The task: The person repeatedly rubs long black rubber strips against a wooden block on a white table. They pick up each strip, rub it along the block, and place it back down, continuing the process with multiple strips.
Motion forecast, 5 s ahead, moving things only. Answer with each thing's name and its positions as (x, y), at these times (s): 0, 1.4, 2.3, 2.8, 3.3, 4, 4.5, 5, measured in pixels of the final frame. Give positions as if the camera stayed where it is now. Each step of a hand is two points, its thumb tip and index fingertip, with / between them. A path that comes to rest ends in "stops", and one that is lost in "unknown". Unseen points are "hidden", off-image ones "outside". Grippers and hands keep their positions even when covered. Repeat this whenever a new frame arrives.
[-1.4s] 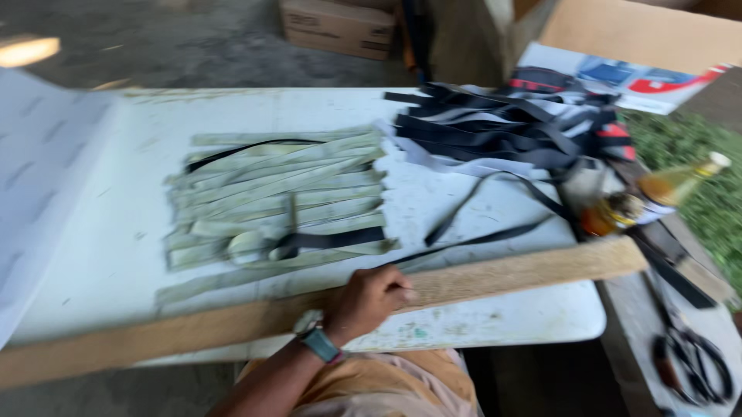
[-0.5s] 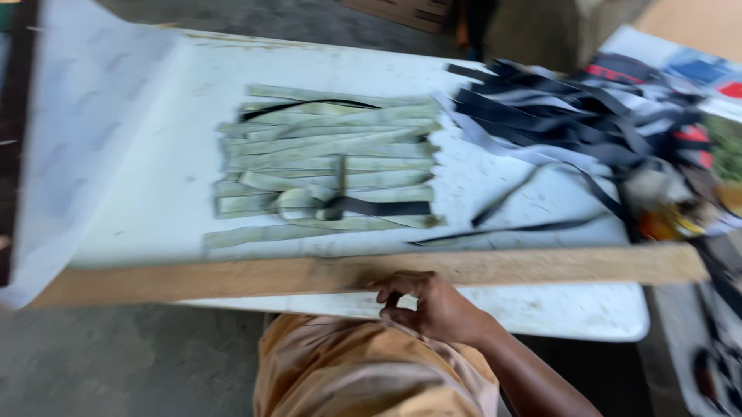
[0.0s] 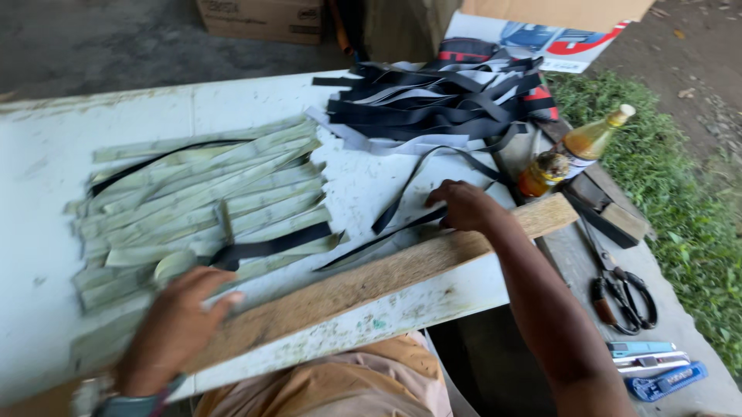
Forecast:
long black and gray folded strip: (493, 180) (476, 161) stops
black strip with pale green backing: (241, 250) (227, 254) (256, 289) (253, 316) (287, 316) (281, 312) (278, 314) (254, 323)
left hand: (233, 296)/(228, 278) (203, 283)/(186, 263) (144, 328)/(162, 326) (154, 383)/(132, 413) (150, 338)/(146, 333) (401, 268)/(403, 246) (391, 270)/(401, 254) (376, 270)/(385, 257)
right hand: (441, 217)/(430, 201) (262, 252)/(254, 230) (421, 211)/(404, 208) (358, 269)/(353, 259) (404, 257)/(400, 248) (443, 243)/(434, 229) (425, 265)/(418, 250) (419, 277)/(411, 241)

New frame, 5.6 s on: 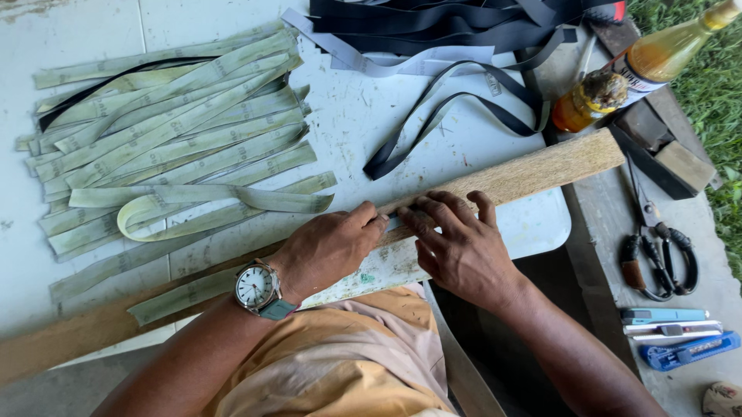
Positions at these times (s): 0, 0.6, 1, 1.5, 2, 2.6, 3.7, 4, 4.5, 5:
black strip with pale green backing: (232, 281) (223, 278) (241, 273) (227, 277) (328, 239) (394, 215) (365, 237) (354, 238) (338, 245) (321, 248)
left hand: (371, 237)/(381, 222) (355, 244)/(360, 237) (340, 251)/(349, 237) (322, 260)/(333, 244) (303, 265)/(320, 243) (375, 237)/(386, 227) (342, 249)/(351, 239) (334, 252)/(338, 245) (308, 264)/(321, 248) (288, 268)/(303, 248)
right hand: (421, 243)/(405, 208) (412, 252)/(388, 215) (406, 258)/(379, 220) (396, 262)/(356, 224) (414, 216)/(408, 198) (444, 244)/(417, 209) (413, 261)/(381, 218) (400, 260)/(364, 226) (383, 269)/(351, 234) (359, 274)/(331, 235)

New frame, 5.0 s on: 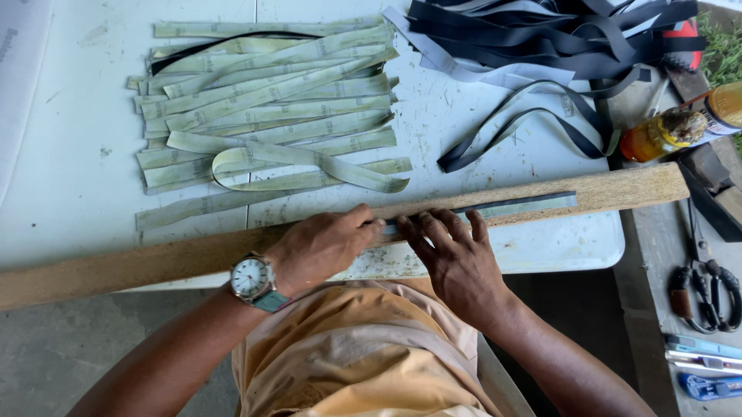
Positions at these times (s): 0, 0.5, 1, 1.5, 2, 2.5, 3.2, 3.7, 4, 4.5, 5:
black strip with pale green backing: (392, 228) (380, 232) (393, 227) (400, 221) (406, 223) (419, 219) (429, 218) (419, 215) (411, 216) (418, 216) (442, 216)
left hand: (359, 241)/(374, 226) (348, 245)/(363, 228) (331, 245)/(345, 228) (322, 249)/(333, 235) (302, 252)/(322, 234) (301, 255)/(314, 238) (280, 253)/(289, 244) (287, 270)/(302, 234) (289, 276)/(304, 229) (277, 282)/(290, 242) (439, 246)/(437, 222)
right hand: (423, 258)/(405, 216) (411, 261)/(394, 218) (400, 262)/(375, 218) (374, 263)/(361, 216) (365, 265)/(346, 218) (372, 253)/(330, 222) (356, 256)/(315, 227) (366, 258)/(339, 223) (434, 255)/(407, 210) (574, 225)/(554, 177) (572, 214)/(574, 204)

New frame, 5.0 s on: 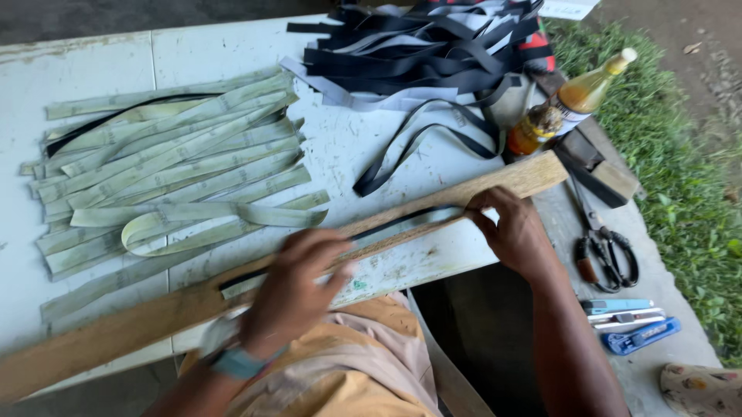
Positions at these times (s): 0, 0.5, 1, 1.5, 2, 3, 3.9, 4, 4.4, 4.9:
black strip with pale green backing: (359, 240) (334, 292) (387, 295) (433, 240) (431, 259) (449, 244) (329, 242) (321, 242) (322, 240) (344, 237)
left hand: (350, 271)/(345, 248) (441, 254)/(441, 244) (383, 278)/(392, 280) (265, 277)/(280, 262) (418, 251)/(431, 272) (427, 251)/(441, 263) (224, 272)/(210, 293) (201, 268)/(201, 280) (197, 297)/(196, 281) (204, 292)/(202, 280)
right hand: (471, 217)/(471, 208) (456, 255)/(453, 229) (449, 217)/(469, 161) (535, 148)/(546, 122) (510, 151)/(548, 119) (533, 130)/(570, 105) (467, 198)/(460, 191) (473, 198)/(466, 190) (459, 198)/(457, 187) (491, 177)/(491, 174)

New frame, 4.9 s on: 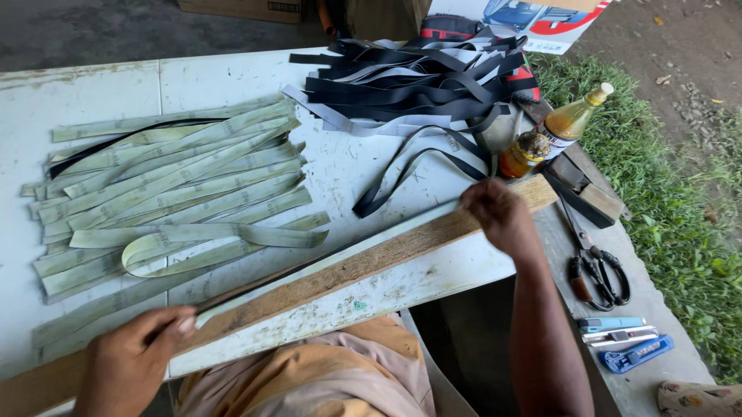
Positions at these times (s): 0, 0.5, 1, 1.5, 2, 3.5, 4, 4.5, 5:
black strip with pale green backing: (330, 259) (403, 164) (408, 160) stops
black strip with pale green backing: (206, 231) (206, 231) (206, 231) (206, 231) (200, 230) (277, 290) (283, 293) (289, 271) (283, 276)
left hand: (189, 320)/(187, 309) (303, 236)/(297, 225) (206, 315)/(201, 306) (197, 317)/(193, 302) (221, 366)/(226, 351) (109, 361)/(130, 350) (367, 260)/(371, 249) (376, 251)/(392, 235) (373, 260)/(384, 242)
right hand: (468, 202)/(468, 199) (516, 129)/(503, 109) (392, 175)/(376, 174) (437, 141)/(419, 134) (304, 229)/(307, 216) (404, 230)/(399, 225) (423, 238)/(414, 225) (417, 242)/(413, 222) (414, 262)/(408, 215)

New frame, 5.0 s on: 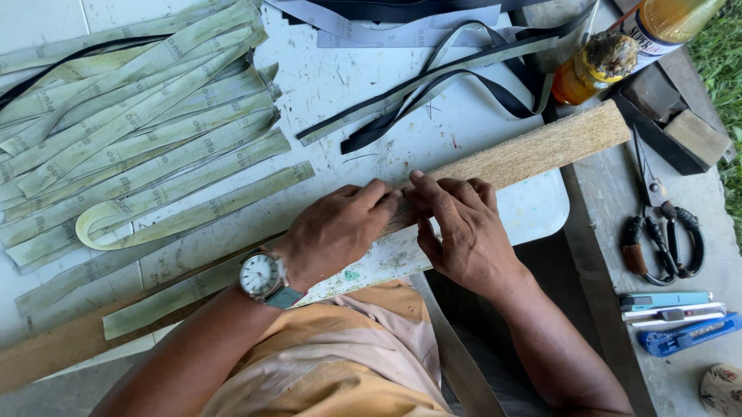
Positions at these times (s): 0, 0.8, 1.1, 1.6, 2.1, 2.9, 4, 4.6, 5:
black strip with pale green backing: (235, 275) (222, 280) (217, 286) (230, 272) (243, 265) (310, 239) (298, 243) (294, 244) (286, 243)
left hand: (373, 223)/(389, 202) (365, 231)/(373, 216) (360, 236)/(370, 218) (354, 238)/(359, 222) (346, 239)/(352, 226) (398, 217)/(409, 205) (399, 223)/(401, 212) (382, 231)/(386, 217) (368, 237)/(379, 216)
right hand: (425, 229)/(420, 172) (413, 239)/(400, 197) (416, 240)/(396, 199) (413, 247)/(390, 199) (413, 248)/(380, 204) (511, 185)/(495, 162) (455, 231)/(427, 186) (445, 243)/(415, 200) (468, 232)/(447, 180)

